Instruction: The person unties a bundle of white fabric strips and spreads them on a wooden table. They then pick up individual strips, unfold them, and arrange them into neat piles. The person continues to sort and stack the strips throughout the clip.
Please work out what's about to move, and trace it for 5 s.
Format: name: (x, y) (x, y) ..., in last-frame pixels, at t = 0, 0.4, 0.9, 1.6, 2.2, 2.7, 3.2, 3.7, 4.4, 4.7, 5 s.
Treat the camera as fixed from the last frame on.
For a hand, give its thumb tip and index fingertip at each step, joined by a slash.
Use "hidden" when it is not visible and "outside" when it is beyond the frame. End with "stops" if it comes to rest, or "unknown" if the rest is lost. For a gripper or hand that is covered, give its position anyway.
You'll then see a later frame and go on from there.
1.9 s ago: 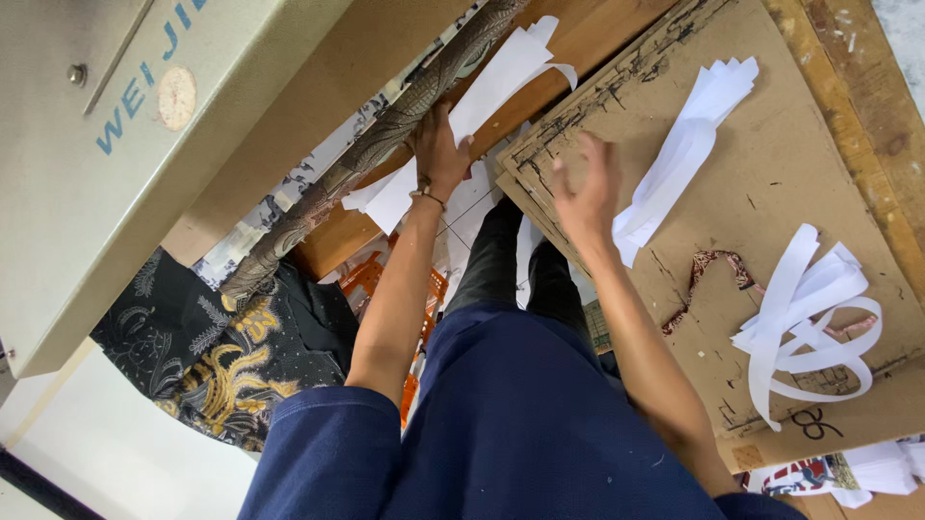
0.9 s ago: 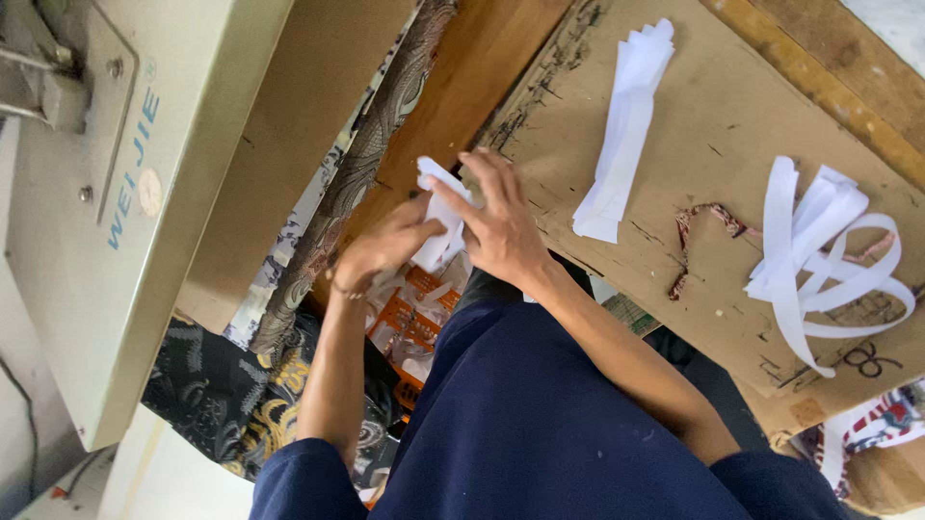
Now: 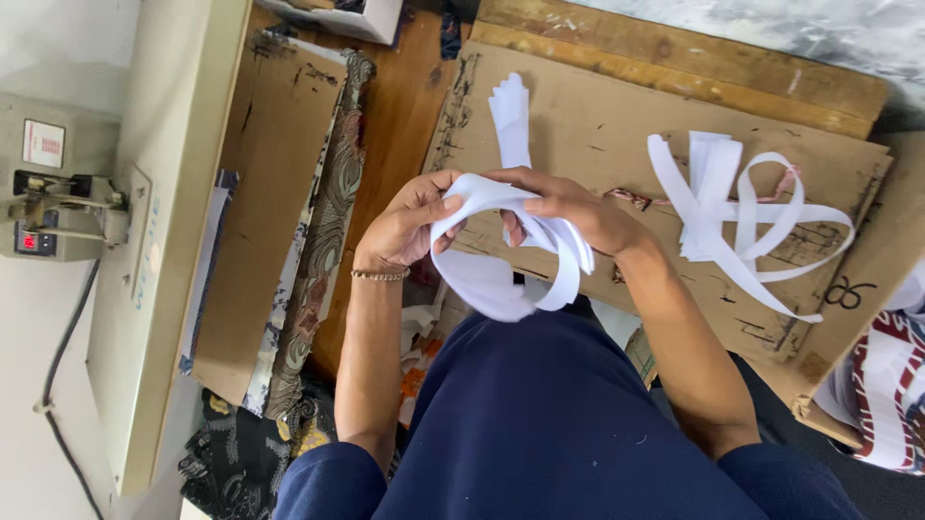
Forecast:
bundle of white fabric strips: (474, 195) (559, 249) (628, 293) (660, 280) (656, 274) (620, 245) (571, 239) (510, 244) (480, 282) (560, 303) (560, 273)
left hand: (458, 197)/(475, 192) (534, 252)/(552, 239) (592, 290)/(609, 270) (648, 285)/(649, 261) (630, 273)/(623, 279) (618, 267)/(617, 288) (562, 247)/(573, 270) (510, 252)/(525, 273) (482, 295)/(503, 316) (558, 316)/(564, 321) (599, 280)/(570, 276)
right hand: (529, 203)/(480, 183) (627, 290)/(574, 225) (699, 354)/(645, 268) (721, 310)/(665, 270) (739, 294)/(686, 288) (702, 250)/(649, 213) (643, 294)/(706, 249) (611, 356)/(593, 314) (580, 371)/(565, 334) (583, 312)/(610, 269) (581, 258)/(560, 243)

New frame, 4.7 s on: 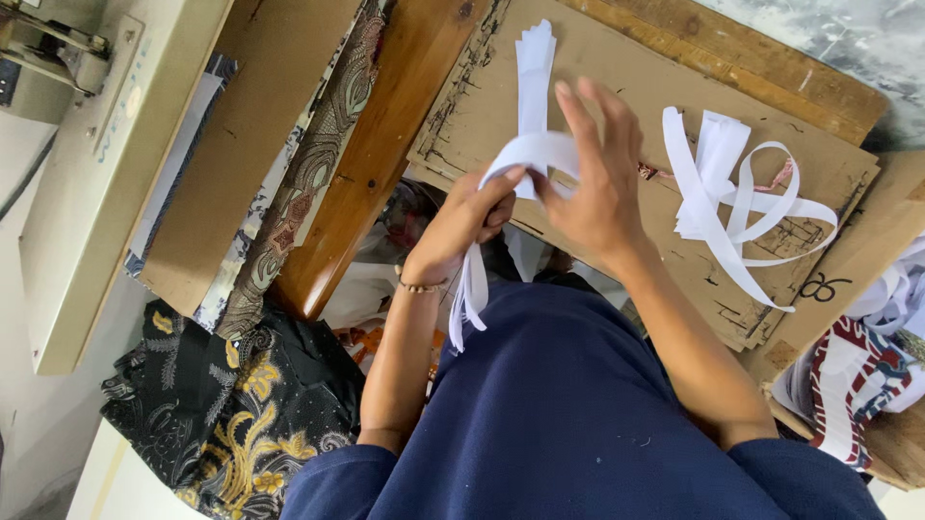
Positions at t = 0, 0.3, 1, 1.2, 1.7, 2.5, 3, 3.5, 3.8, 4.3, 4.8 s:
bundle of white fabric strips: (517, 156) (523, 142) (489, 107) (486, 69) (583, 198) (593, 211) (569, 200) (539, 194) (520, 185) (517, 196) (519, 197)
left hand: (513, 168)/(519, 187) (558, 131)/(532, 150) (459, 48)/(469, 59) (499, 63)/(493, 45) (543, 252)/(550, 236) (613, 225)/(609, 238) (579, 218)/(578, 227) (548, 207)/(554, 203) (515, 190)/(519, 180) (518, 206)/(527, 190) (525, 210)/(531, 205)
right hand: (539, 175)/(569, 103) (546, 134)/(528, 116) (552, 211)/(542, 166) (563, 206)/(532, 182) (644, 124)/(614, 98) (646, 163)/(727, 96) (620, 191)/(661, 142) (592, 214)/(612, 205) (580, 243)/(564, 215) (566, 254)/(562, 221) (580, 238)/(565, 218)

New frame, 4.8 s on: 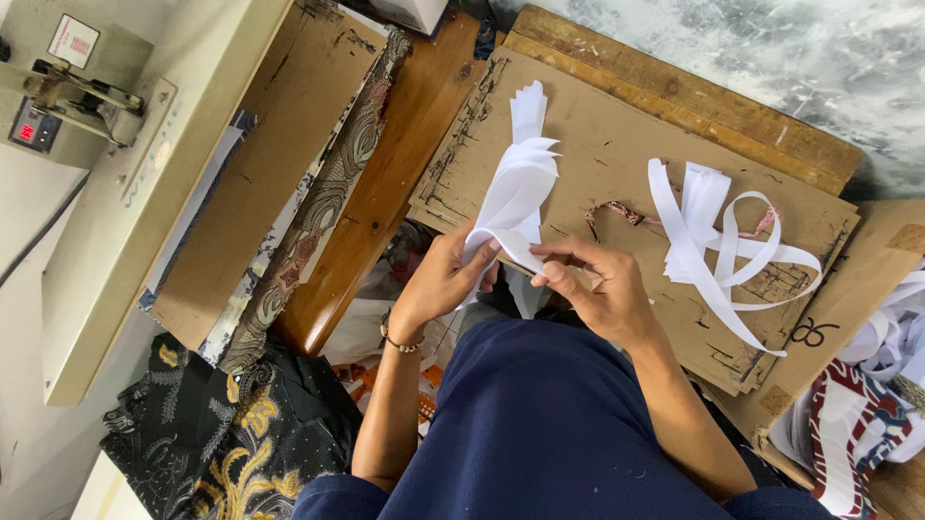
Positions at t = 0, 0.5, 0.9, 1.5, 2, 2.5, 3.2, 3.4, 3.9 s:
bundle of white fabric strips: (494, 231) (494, 238) (496, 237) (508, 241) (534, 252) (537, 248) (508, 221) (509, 215) (401, 150)
left hand: (500, 243)/(506, 240) (500, 253)/(512, 238) (500, 253)/(508, 258) (513, 260)/(512, 271) (531, 280)/(531, 281) (536, 280)/(534, 283) (500, 264)/(517, 239) (469, 232)/(527, 238) (383, 125)/(408, 118)
right hand: (546, 268)/(534, 251) (551, 266)/(542, 272) (538, 281)/(537, 284) (545, 264)/(557, 258) (585, 240)/(595, 230) (584, 264)/(584, 240) (524, 305)/(506, 265) (529, 251)/(515, 243) (777, 202)/(764, 207)

